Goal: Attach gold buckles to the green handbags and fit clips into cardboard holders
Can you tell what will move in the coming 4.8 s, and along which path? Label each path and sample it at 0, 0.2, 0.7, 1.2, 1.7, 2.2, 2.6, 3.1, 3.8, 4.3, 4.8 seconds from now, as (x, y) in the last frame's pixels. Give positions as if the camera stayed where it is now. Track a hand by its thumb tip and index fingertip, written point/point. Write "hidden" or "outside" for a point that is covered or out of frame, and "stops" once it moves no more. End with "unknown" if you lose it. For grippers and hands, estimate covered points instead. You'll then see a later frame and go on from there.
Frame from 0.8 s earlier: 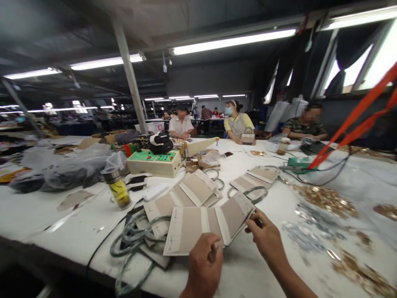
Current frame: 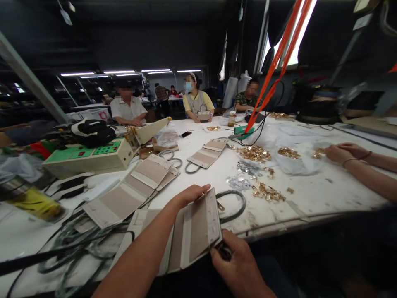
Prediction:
unfolded green handbag with beige lining: (171, 236) (174, 237) (169, 251) (171, 252) (172, 255) (171, 258) (171, 258) (171, 256) (173, 246) (173, 255) (170, 259)
small dark hand tool: (225, 252) (230, 266) (237, 297) outside (243, 244) (234, 237) (234, 241) (228, 243) (241, 191) (242, 189) (224, 218)
small silver metal plate: hidden hidden hidden hidden hidden hidden hidden hidden hidden (236, 189) (214, 225)
right hand: (215, 251)/(214, 253) (220, 264)/(216, 263) (225, 297)/(215, 289) outside (232, 244)/(231, 243) (227, 233)/(223, 227) (227, 235)/(223, 229) (227, 239)/(221, 231) (238, 191)/(238, 193) (237, 191)/(237, 193) (223, 230)/(220, 232)

